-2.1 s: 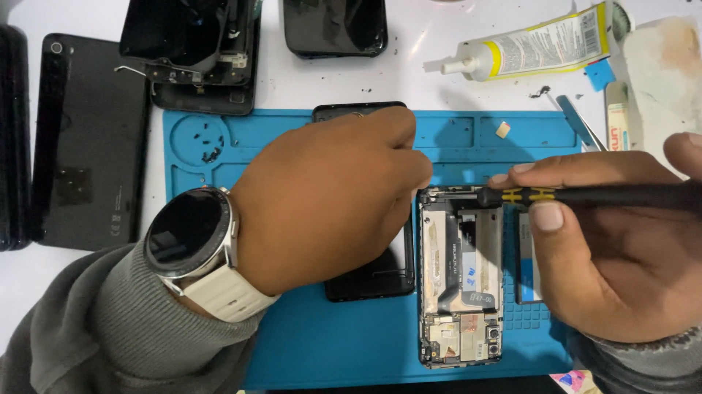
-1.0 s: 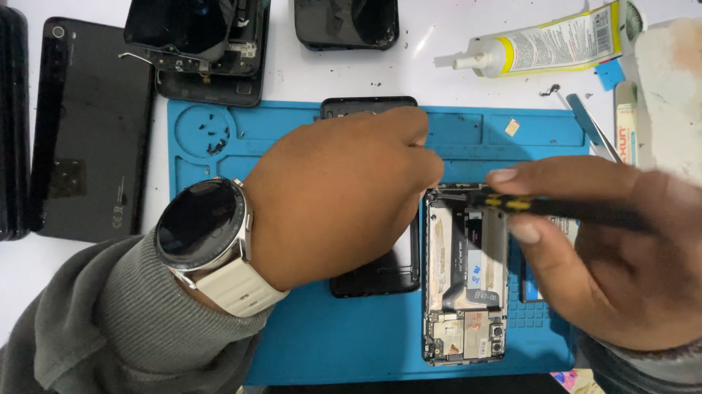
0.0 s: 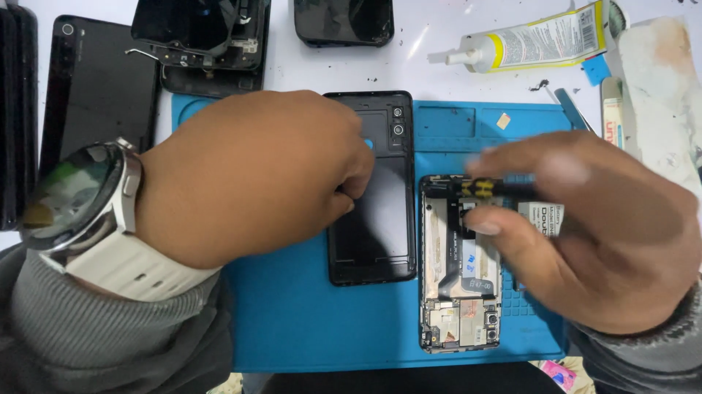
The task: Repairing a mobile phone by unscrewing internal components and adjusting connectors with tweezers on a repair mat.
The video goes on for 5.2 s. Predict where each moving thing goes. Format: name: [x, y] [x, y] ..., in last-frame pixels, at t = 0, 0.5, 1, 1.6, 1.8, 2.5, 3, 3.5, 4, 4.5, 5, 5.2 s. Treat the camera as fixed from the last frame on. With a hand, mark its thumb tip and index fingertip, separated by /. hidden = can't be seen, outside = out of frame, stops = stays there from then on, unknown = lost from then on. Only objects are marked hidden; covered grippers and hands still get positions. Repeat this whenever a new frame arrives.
black and yellow screwdriver: [513, 189] [510, 191] [517, 189] [514, 194] [493, 196] [668, 85] [634, 91] [630, 141] [625, 159] [622, 167] [642, 177] [628, 172]
left hand: [337, 191]/[325, 206] [342, 162]/[363, 176] [441, 138]/[407, 152] [435, 116]/[416, 126] [425, 121]/[418, 131] [414, 149]/[405, 152] [397, 180]/[372, 190] [448, 186]/[452, 148] [453, 185]/[441, 188] [450, 192]/[443, 181] [441, 243]/[485, 184] [450, 256]/[495, 179]
right hand: [489, 225]/[547, 154] [505, 226]/[547, 158] [493, 230]/[506, 173] [487, 224]/[532, 163] [498, 233]/[479, 173] [666, 62]/[616, 80] [585, 87]/[644, 59] [613, 133]/[579, 122] [592, 149]/[563, 136] [595, 156]/[566, 148] [650, 169]/[605, 156] [629, 175]/[590, 158]

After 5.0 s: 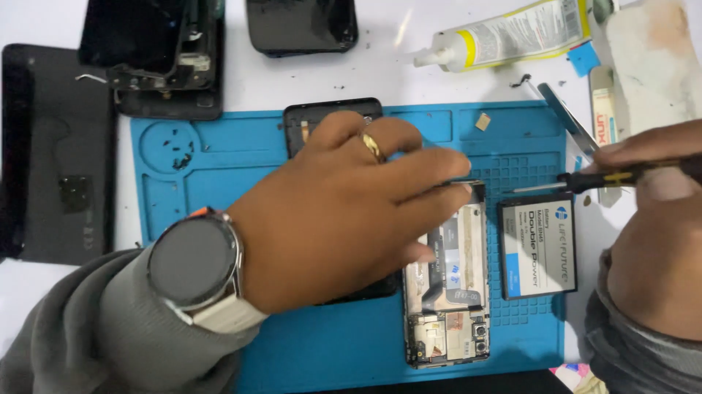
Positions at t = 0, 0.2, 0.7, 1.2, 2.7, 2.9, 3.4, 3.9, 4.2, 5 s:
black and yellow screwdriver: [638, 174] [621, 172] [625, 163] [621, 165] [588, 198] [598, 186] [580, 199] [579, 195] [576, 199] [601, 176]
left hand: [421, 257]/[461, 194] [432, 268]/[473, 188] [448, 264]/[477, 189] [449, 268]/[474, 188] [361, 74]/[343, 109] [360, 74]/[343, 110] [366, 86]/[350, 110] [380, 193]/[367, 187] [371, 215]/[363, 211] [359, 196]/[339, 210]
right hand: [646, 166]/[598, 152] [621, 175]/[580, 157] [593, 162]/[566, 151] [576, 179]/[554, 154] [535, 226]/[549, 171] [579, 203]/[553, 146] [551, 223]/[606, 155] [536, 222]/[545, 167] [539, 218]/[542, 165] [570, 176]/[547, 156]

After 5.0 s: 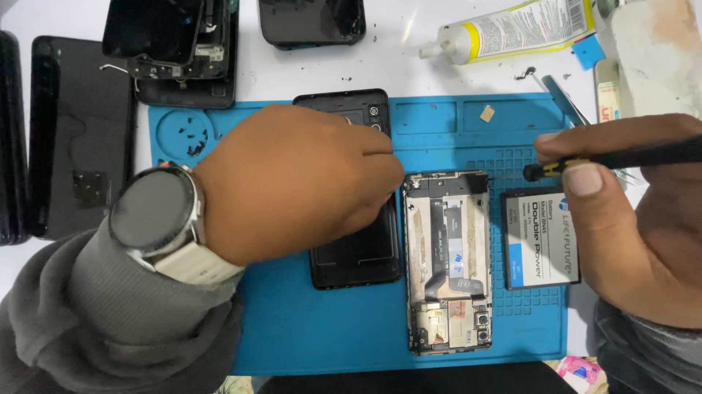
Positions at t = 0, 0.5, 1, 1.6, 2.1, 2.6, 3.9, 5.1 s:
black and yellow screwdriver: [609, 161] [661, 175] [565, 169] [555, 197] [680, 132] [623, 210] [529, 255] [546, 301]
opened phone chassis with exposed circuit board: [448, 263] [448, 263] [448, 263] [476, 266] [517, 188] [467, 225] [445, 266] [437, 260]
left hand: [370, 184]/[350, 196] [422, 178]/[404, 192] [413, 144]/[406, 160] [364, 144]/[377, 148] [411, 143]/[406, 150] [402, 141]/[416, 119] [415, 233]/[426, 184] [407, 224]/[403, 182]
right hand: [578, 161]/[556, 143] [695, 185]/[616, 141] [524, 187]/[533, 118] [528, 209]/[519, 195] [627, 156]/[619, 144] [573, 252]/[556, 240] [483, 274]/[490, 258] [539, 293]/[472, 256]

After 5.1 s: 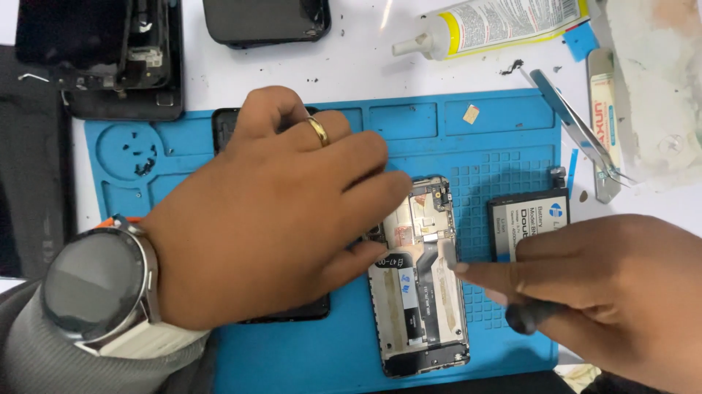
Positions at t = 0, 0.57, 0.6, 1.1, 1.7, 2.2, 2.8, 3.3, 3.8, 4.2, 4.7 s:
black and yellow screwdriver: [533, 313] [533, 285] [533, 284] [524, 281] [529, 287] [522, 289] [512, 280] [505, 279] [521, 177] [508, 134] [508, 134]
opened phone chassis with exposed circuit board: [417, 278] [417, 278] [417, 278] [417, 278] [417, 278] [417, 278] [417, 278] [417, 278] [409, 288] [408, 288] [401, 285]
left hand: [381, 243]/[373, 199] [372, 253]/[437, 208] [374, 255]/[435, 208] [377, 255]/[432, 203] [381, 246]/[425, 203] [381, 251]/[423, 218] [379, 250]/[418, 217] [379, 244]/[415, 218] [368, 261]/[409, 232] [363, 262]/[406, 232] [368, 255]/[410, 221]
right hand: [525, 304]/[455, 266] [523, 279]/[458, 231] [523, 278]/[458, 231] [498, 268]/[453, 233] [511, 275]/[458, 230] [513, 272]/[456, 229] [522, 266]/[461, 216] [526, 273]/[468, 218] [524, 185]/[513, 140] [592, 123]/[598, 118] [518, 184]/[561, 89]

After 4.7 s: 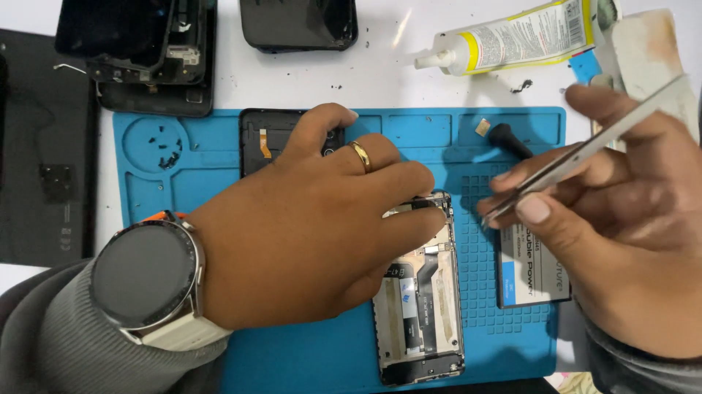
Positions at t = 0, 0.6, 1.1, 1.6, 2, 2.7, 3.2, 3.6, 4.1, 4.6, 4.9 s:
curved metal tweezers: [587, 150] [570, 183] [563, 196] [557, 199] [556, 197] [560, 192] [560, 196] [561, 194] stops
left hand: [383, 256]/[426, 225] [377, 254]/[415, 228] [381, 256]/[419, 223] [378, 251]/[417, 221] [376, 252]/[421, 220] [404, 230]/[408, 228] [408, 228]/[414, 228] [403, 233]/[414, 225] [405, 231]/[415, 230] [403, 234]/[407, 233] [405, 229]/[406, 232]
right hand: [527, 195]/[568, 111] [511, 203]/[512, 191] [486, 216]/[503, 194] [485, 215]/[508, 241] [482, 207]/[487, 210] [485, 202]/[485, 209] [486, 212]/[502, 233] [485, 202]/[484, 208] [486, 199]/[480, 213] [487, 197]/[486, 213] [488, 198]/[486, 214]

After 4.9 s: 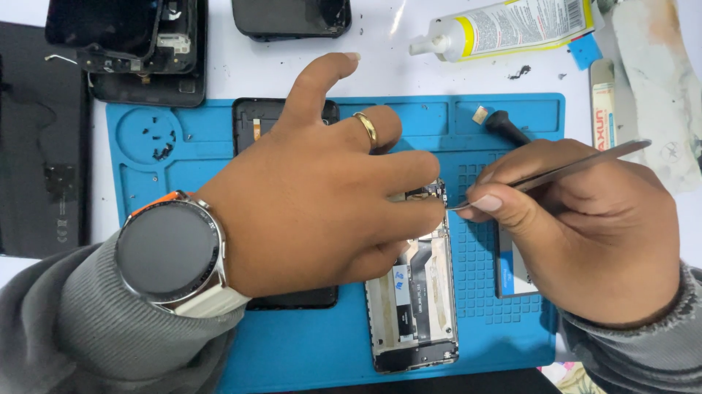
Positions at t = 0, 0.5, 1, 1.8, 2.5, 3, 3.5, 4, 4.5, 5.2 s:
curved metal tweezers: [552, 175] [553, 177] [552, 175] [556, 186] [556, 189] [553, 185] [552, 188] stops
left hand: [399, 218]/[400, 221] [403, 223]/[403, 219] [395, 213]/[394, 227] [401, 228]/[402, 220] [405, 228]/[409, 214] [400, 223]/[406, 219] [408, 220]/[409, 217] [406, 222]/[410, 218] [413, 224]/[411, 217] [410, 219]/[408, 223]
right hand: [483, 186]/[482, 202] [482, 188]/[481, 204] [482, 188]/[485, 200] [480, 203]/[494, 213] [478, 201]/[479, 200] [481, 205]/[486, 210] [477, 203]/[489, 214] [478, 201]/[487, 210] [478, 205]/[480, 203] [476, 209]/[482, 210]

